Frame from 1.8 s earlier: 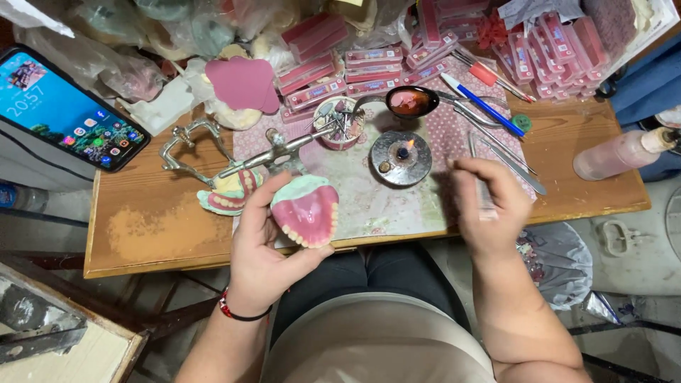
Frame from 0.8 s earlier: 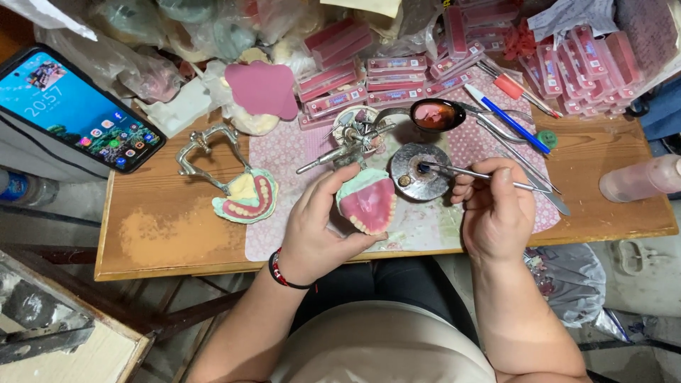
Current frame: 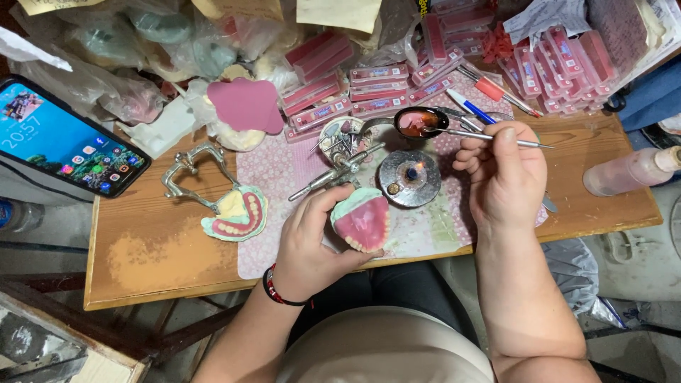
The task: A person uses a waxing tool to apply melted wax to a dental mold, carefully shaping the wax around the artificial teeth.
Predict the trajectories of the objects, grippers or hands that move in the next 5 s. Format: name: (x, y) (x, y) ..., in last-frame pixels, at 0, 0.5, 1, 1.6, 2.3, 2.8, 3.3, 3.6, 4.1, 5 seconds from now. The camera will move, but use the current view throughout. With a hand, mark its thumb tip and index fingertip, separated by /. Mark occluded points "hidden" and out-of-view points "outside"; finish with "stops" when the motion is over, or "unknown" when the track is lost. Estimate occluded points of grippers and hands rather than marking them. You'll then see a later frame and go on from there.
upper denture mold with pink wax on metal articulator arm: (361, 219) (362, 219) (365, 223) (371, 230) (373, 232) (372, 231) (366, 228) (364, 228) stops
metal waxing tool: (492, 138) (471, 165) (472, 169) (462, 200) (447, 236) (472, 219) (485, 142) (488, 165) (420, 214) (426, 235)
left hand: (377, 249)/(345, 190) (380, 247)/(351, 184) (385, 251)/(356, 187) (391, 258)/(364, 193) (390, 253)/(368, 197) (390, 261)/(368, 197) (382, 259)/(357, 197) (384, 258)/(362, 190) (379, 252)/(363, 195) (374, 246)/(358, 191)
right hand: (511, 131)/(491, 132) (502, 157)/(480, 161) (501, 160)/(480, 165) (472, 195)/(455, 194) (443, 238)/(435, 232) (473, 219)/(463, 213) (493, 132)/(478, 134) (505, 156)/(481, 156) (428, 210)/(410, 209) (428, 236)/(415, 227)

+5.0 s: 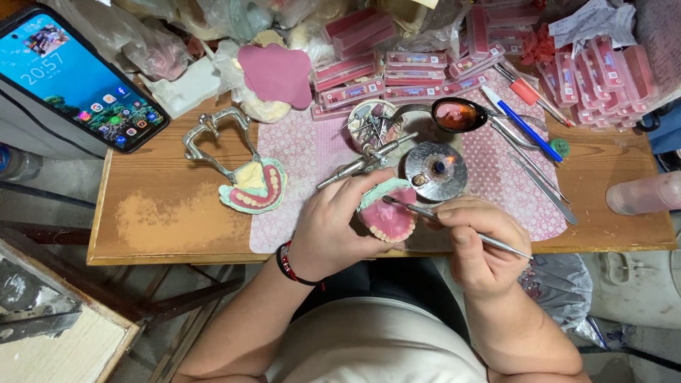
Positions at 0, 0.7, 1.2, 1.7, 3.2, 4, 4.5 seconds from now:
metal waxing tool: (458, 228) (451, 236) (466, 237) (521, 145) (468, 210) (483, 202) (499, 178)
left hand: (398, 234)/(390, 175) (401, 229)/(389, 173) (396, 231)/(385, 171) (395, 228)/(370, 171) (396, 236)/(385, 170) (399, 239)/(382, 171) (396, 237)/(374, 168)
right hand: (462, 229)/(446, 218) (452, 240)/(437, 226) (464, 242)/(453, 225) (539, 138)/(519, 137) (478, 212)/(461, 205) (499, 202)/(479, 196) (519, 172)/(498, 172)

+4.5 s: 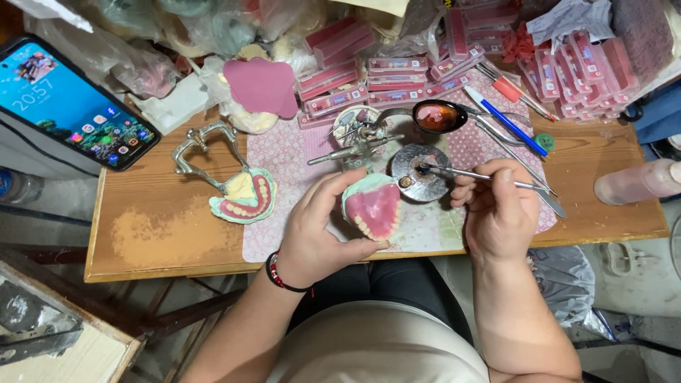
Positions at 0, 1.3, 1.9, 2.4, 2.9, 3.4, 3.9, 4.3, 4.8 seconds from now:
upper denture mold with pink wax on metal articulator arm: (371, 206) (339, 246) (352, 253) (359, 265) (370, 228) (375, 215) (370, 215) (368, 217) (365, 219)
metal waxing tool: (484, 178) (436, 209) (422, 223) (422, 229) (497, 187) (496, 184) (502, 142) (488, 189) (453, 233)
left hand: (385, 241)/(360, 175) (326, 298)/(342, 200) (363, 305)/(322, 224) (376, 302)/(365, 248) (385, 253)/(382, 202) (388, 236)/(385, 185) (386, 240)/(375, 184) (382, 244)/(371, 188) (384, 248)/(371, 185)
right hand: (502, 171)/(483, 172) (392, 272)/(426, 212) (382, 257)/(420, 232) (391, 267)/(419, 234) (497, 184)/(486, 167) (513, 182)/(485, 171) (514, 136)/(499, 135) (503, 182)/(483, 183) (461, 239)/(449, 231)

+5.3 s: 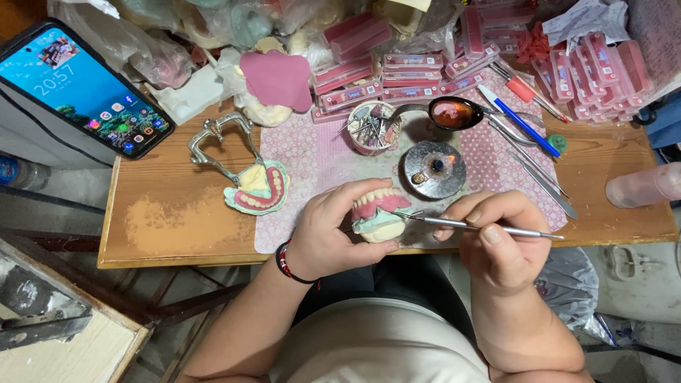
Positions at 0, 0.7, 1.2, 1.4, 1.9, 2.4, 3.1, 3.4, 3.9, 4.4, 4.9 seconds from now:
upper denture mold with pink wax on metal articulator arm: (380, 214) (379, 211) (378, 213) (376, 213) (376, 214) (376, 213) (373, 209) (370, 206) (367, 204) stops
metal waxing tool: (477, 226) (517, 141) (478, 202) (464, 216) (481, 217) (446, 243) (476, 244) (541, 157) (522, 134) (462, 214) (466, 226)
left hand: (396, 245)/(385, 180) (388, 244)/(382, 183) (392, 256)/(390, 189) (385, 253)/(384, 188) (386, 256)/(384, 189) (389, 252)/(385, 187) (380, 252)/(376, 187) (377, 240)/(372, 180) (368, 241)/(361, 178) (367, 244)/(360, 179) (369, 247)/(360, 178)
right hand: (485, 232)/(473, 223) (528, 132)/(513, 133) (509, 196)/(480, 197) (484, 216)/(460, 212) (506, 219)/(484, 213) (444, 256)/(426, 238) (487, 258)/(464, 242) (550, 146)/(528, 145) (537, 125)/(513, 127) (492, 214)/(459, 212) (478, 237)/(452, 225)

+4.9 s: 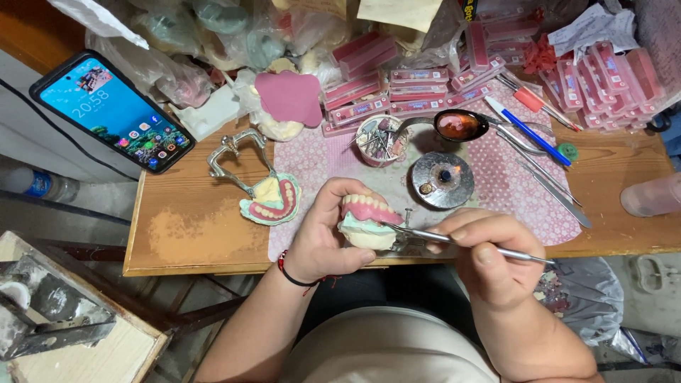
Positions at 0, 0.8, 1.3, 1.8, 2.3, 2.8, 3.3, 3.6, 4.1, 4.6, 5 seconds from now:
upper denture mold with pink wax on metal articulator arm: (369, 220) (367, 220) (370, 224) (372, 225) (359, 219) (378, 211) (364, 206) (368, 208) (373, 210) (376, 214) (375, 215)
metal waxing tool: (468, 243) (473, 231) (450, 231) (460, 234) (451, 235) (487, 237) (519, 182) (523, 154) (509, 171) (471, 222) (469, 244)
left hand: (374, 262)/(366, 196) (367, 260)/(358, 193) (376, 267)/(369, 199) (375, 264)/(370, 201) (360, 259)/(347, 187) (392, 244)/(375, 173) (383, 240)/(366, 178) (380, 238)/(374, 180) (388, 239)/(378, 181) (392, 249)/(383, 189) (390, 251)/(385, 191)
right hand: (480, 254)/(455, 242) (495, 235)/(471, 229) (474, 240)/(444, 227) (477, 245)/(443, 228) (412, 253)/(436, 242) (440, 243)/(469, 254) (522, 186)/(512, 156) (531, 149)/(513, 144) (528, 168)/(506, 164) (487, 223)/(465, 219) (470, 256)/(451, 243)

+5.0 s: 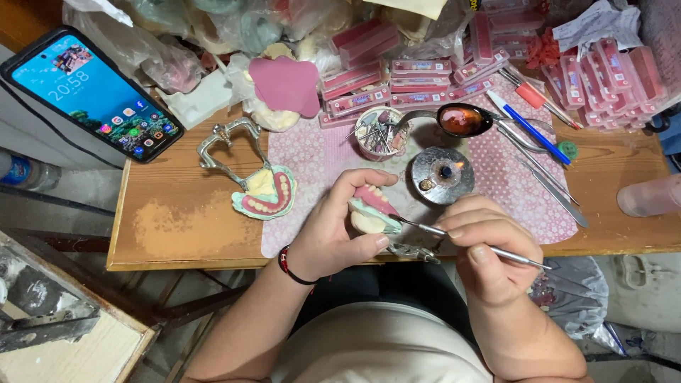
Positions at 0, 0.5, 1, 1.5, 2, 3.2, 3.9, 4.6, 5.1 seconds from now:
upper denture mold with pink wax on metal articulator arm: (373, 210) (373, 210) (371, 211) (373, 214) (373, 216) (366, 205) (384, 235) (371, 214) (378, 216)
metal waxing tool: (470, 242) (468, 234) (476, 231) (463, 234) (449, 252) (460, 223) (484, 213) (509, 199) (506, 186)
left hand: (389, 247)/(384, 184) (385, 242)/(382, 179) (383, 243)/(380, 179) (387, 250)/(383, 184) (391, 253)/(384, 188) (389, 240)/(353, 196) (374, 236)/(406, 195) (367, 217)/(360, 179) (375, 218)/(369, 175)
right hand: (472, 254)/(452, 239) (479, 244)/(456, 235) (487, 242)/(467, 233) (474, 243)/(444, 232) (428, 254)/(409, 238) (411, 228)/(426, 224) (433, 224)/(441, 230) (510, 198)/(498, 176) (513, 179)/(489, 176)

